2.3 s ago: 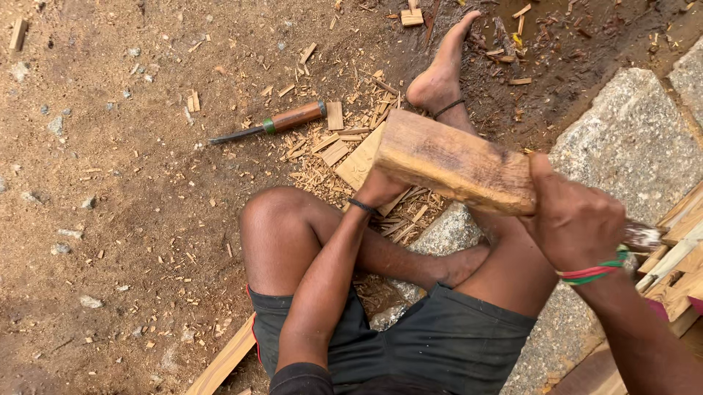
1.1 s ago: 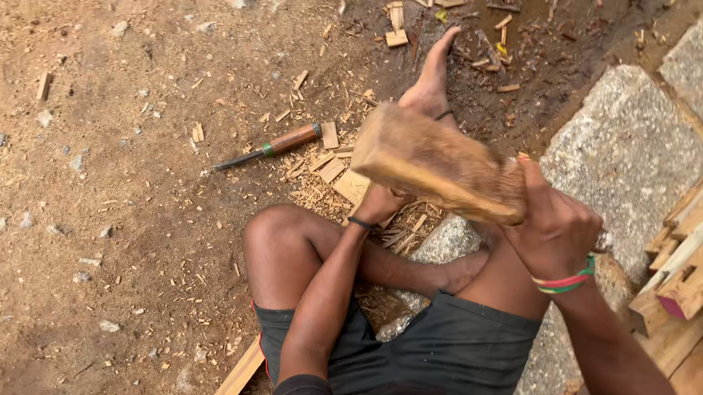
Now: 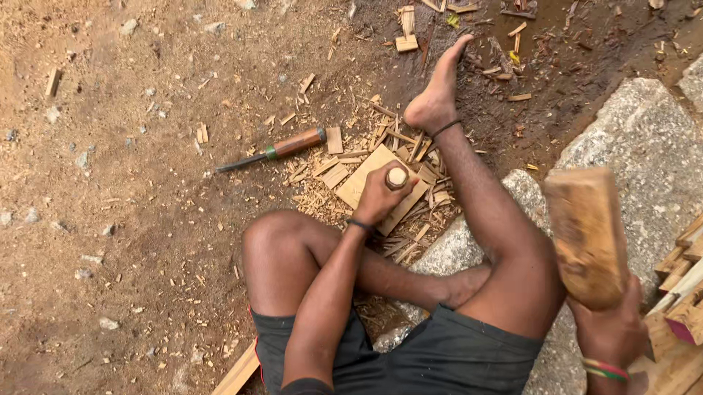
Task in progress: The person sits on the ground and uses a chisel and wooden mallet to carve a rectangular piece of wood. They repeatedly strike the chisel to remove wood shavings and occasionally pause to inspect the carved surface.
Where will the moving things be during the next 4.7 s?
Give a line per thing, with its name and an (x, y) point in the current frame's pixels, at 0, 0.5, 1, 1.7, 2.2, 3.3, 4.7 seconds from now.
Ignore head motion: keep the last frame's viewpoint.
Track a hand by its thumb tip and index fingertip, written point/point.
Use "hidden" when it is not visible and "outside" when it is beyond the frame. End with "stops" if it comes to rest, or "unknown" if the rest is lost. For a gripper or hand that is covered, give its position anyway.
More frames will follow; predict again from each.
wooden mallet: (590, 252) (555, 309) hidden hidden hidden hidden (657, 251)
wide chisel with pale wooden handle: (397, 180) (378, 174) (389, 178) (401, 183) (381, 191) (368, 193) (385, 190)
left hand: (414, 177)/(404, 176) (402, 175)/(392, 174) (408, 185)/(401, 181) (421, 191)/(410, 187) (402, 194)/(394, 194) (390, 193)/(381, 195) (405, 191)/(397, 192)
right hand: (565, 294)/(623, 280) (453, 41)/(452, 47) (415, 59)/(445, 43) (424, 59)/(450, 46) (460, 61)/(461, 64) (460, 51)/(455, 55) (491, 206)/(524, 169)

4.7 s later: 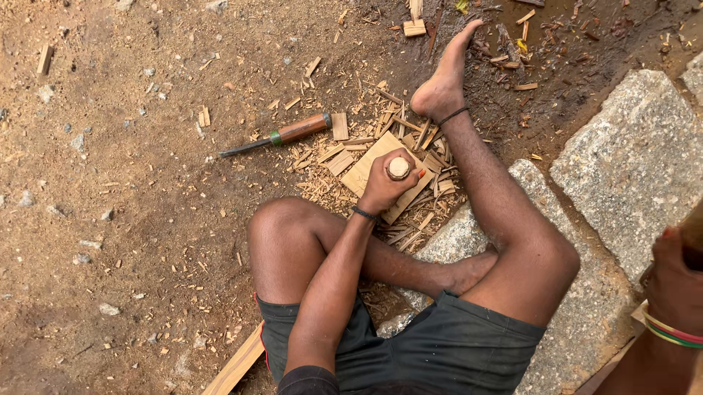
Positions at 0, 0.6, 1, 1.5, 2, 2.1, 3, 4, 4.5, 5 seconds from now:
wooden mallet: (692, 236) (512, 147) (478, 189) (480, 190) (538, 185) (599, 200) hidden hidden hidden hidden
wide chisel with pale wooden handle: (399, 169) (413, 175) (407, 172) (400, 167) (392, 163) (396, 151) (445, 208) (415, 185) (420, 187) (424, 191)
left hand: (421, 171)/(412, 171) (430, 183)/(423, 174) (429, 186)/(427, 168) (428, 191)/(426, 173) (414, 165)/(406, 166) (415, 156)/(406, 157) (493, 210)/(478, 210) (447, 170)/(433, 171) (450, 178)/(437, 179) (452, 184)/(438, 182)
right hand: (514, 187)/(552, 149) (526, 222)/(568, 191) (521, 248)/(556, 217) (516, 247)/(555, 219) (551, 249)/(593, 237) (583, 264)/(625, 269) (654, 267)/(663, 268) (444, 161)/(452, 141) (440, 134)/(422, 135) (421, 139)/(417, 145)

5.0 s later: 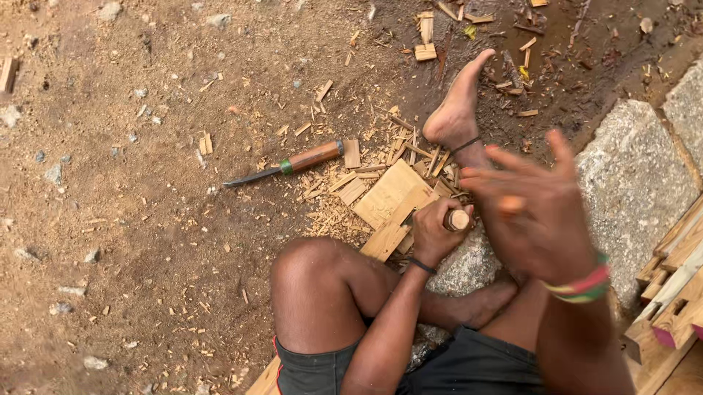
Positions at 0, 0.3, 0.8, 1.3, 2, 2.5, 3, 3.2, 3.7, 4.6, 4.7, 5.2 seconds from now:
wide chisel with pale wooden handle: (442, 219) (439, 215) (439, 225) (454, 240) (441, 231) (435, 219) (425, 217) (439, 221) (437, 219) (465, 242) (455, 234) (428, 221)
left hand: (471, 213)/(456, 211) (479, 214)/(467, 204) (471, 215)/(457, 214) (487, 243)/(482, 245) (482, 228)/(472, 236) (473, 214)/(462, 210) (467, 213)/(452, 207) (471, 213)/(457, 214) (467, 222)/(457, 206) (504, 252)/(492, 256) (497, 245)/(484, 249) (471, 223)/(460, 230)
right hand: (504, 199)/(469, 190) (425, 193)/(441, 193) (574, 207)/(510, 181) (477, 247)/(450, 241) (468, 237)/(465, 239) (431, 198)/(435, 185) (414, 208)/(432, 204) (498, 190)/(462, 183) (479, 193)/(456, 185) (497, 248)/(475, 235) (487, 244)/(467, 228) (446, 217)/(438, 212)

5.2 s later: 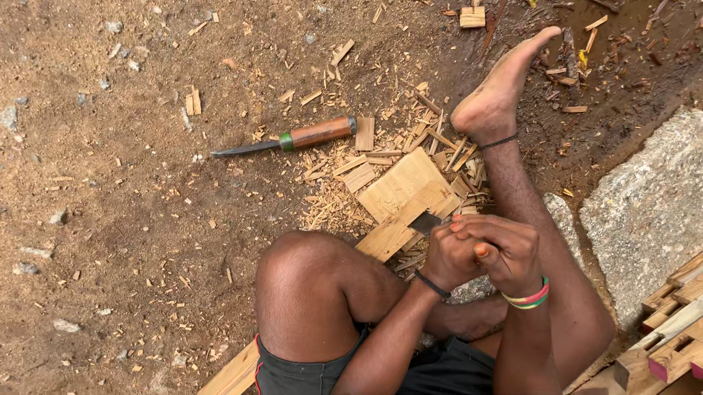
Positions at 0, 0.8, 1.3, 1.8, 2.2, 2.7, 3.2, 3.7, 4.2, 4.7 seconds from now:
wide chisel with pale wooden handle: (448, 236) (441, 222) (462, 238) (488, 259) (467, 238) (450, 228) (457, 236) (448, 231) (432, 231) (498, 284)
left hand: (493, 241)/(480, 246) (485, 220)/(470, 207) (481, 209)/(466, 191) (532, 286)/(525, 276) (509, 266)/(510, 256) (489, 245)/(481, 241) (509, 230)/(490, 228) (487, 233)/(476, 218) (463, 229)/(451, 213) (522, 302)/(521, 300)
right hand: (476, 248)/(463, 230) (430, 212)/(458, 214) (427, 197)/(441, 194) (526, 305)/(508, 285) (515, 282)/(494, 264) (463, 246)/(463, 236) (525, 274)/(498, 202) (479, 237)/(458, 211) (425, 239)/(427, 229) (581, 371)/(534, 336)

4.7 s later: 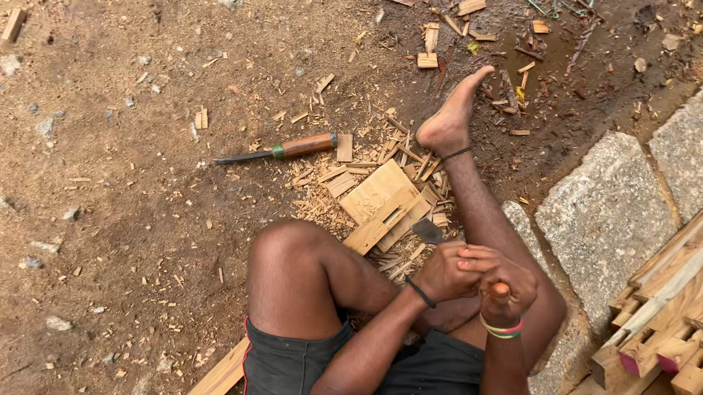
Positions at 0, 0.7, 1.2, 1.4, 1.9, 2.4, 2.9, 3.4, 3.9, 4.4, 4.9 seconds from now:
wide chisel with pale wooden handle: (453, 255) (411, 225) (415, 237) (426, 231) (417, 229) (419, 219) (416, 221) (410, 218) (410, 219) (443, 247) (409, 214)
left hand: (479, 278)/(477, 273) (454, 241)/(445, 234) (453, 235)/(440, 230) (467, 245)/(460, 238) (460, 237)/(447, 241) (455, 211)/(441, 210) (454, 218)/(441, 212) (451, 218)/(437, 213) (457, 214)/(443, 205) (483, 268)/(476, 260) (448, 225)/(439, 218)
right hand: (507, 289)/(481, 286) (401, 233)/(413, 228) (408, 211)/(412, 215) (442, 220)/(423, 218) (436, 233)/(433, 222) (442, 179)/(439, 168) (427, 191)/(414, 192) (405, 193)/(415, 194) (399, 184)/(413, 189) (466, 235)/(448, 242) (410, 202)/(413, 209)

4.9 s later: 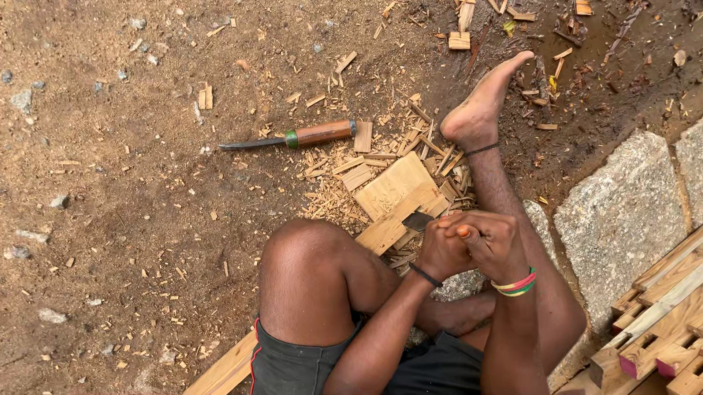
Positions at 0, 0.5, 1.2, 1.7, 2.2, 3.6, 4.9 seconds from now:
wide chisel with pale wooden handle: (442, 232) (446, 226) (436, 217) (437, 224) (485, 271) (454, 193) (453, 215)
narrow chisel with brown handle and green band: (292, 138) (292, 138) (292, 138) (292, 138) (292, 138) (293, 123) (439, 196)
left hand: (481, 243)/(472, 235) (486, 223)/(468, 223) (470, 223)/(457, 206) (459, 211)/(447, 218) (517, 280)/(506, 275) (337, 123)/(333, 104) (457, 143)/(443, 138)
right hand: (453, 228)/(450, 229) (559, 248)/(504, 198) (417, 198)/(441, 208) (446, 206)/(443, 198) (525, 300)/(513, 257) (451, 213)/(464, 207) (496, 245)/(488, 238)

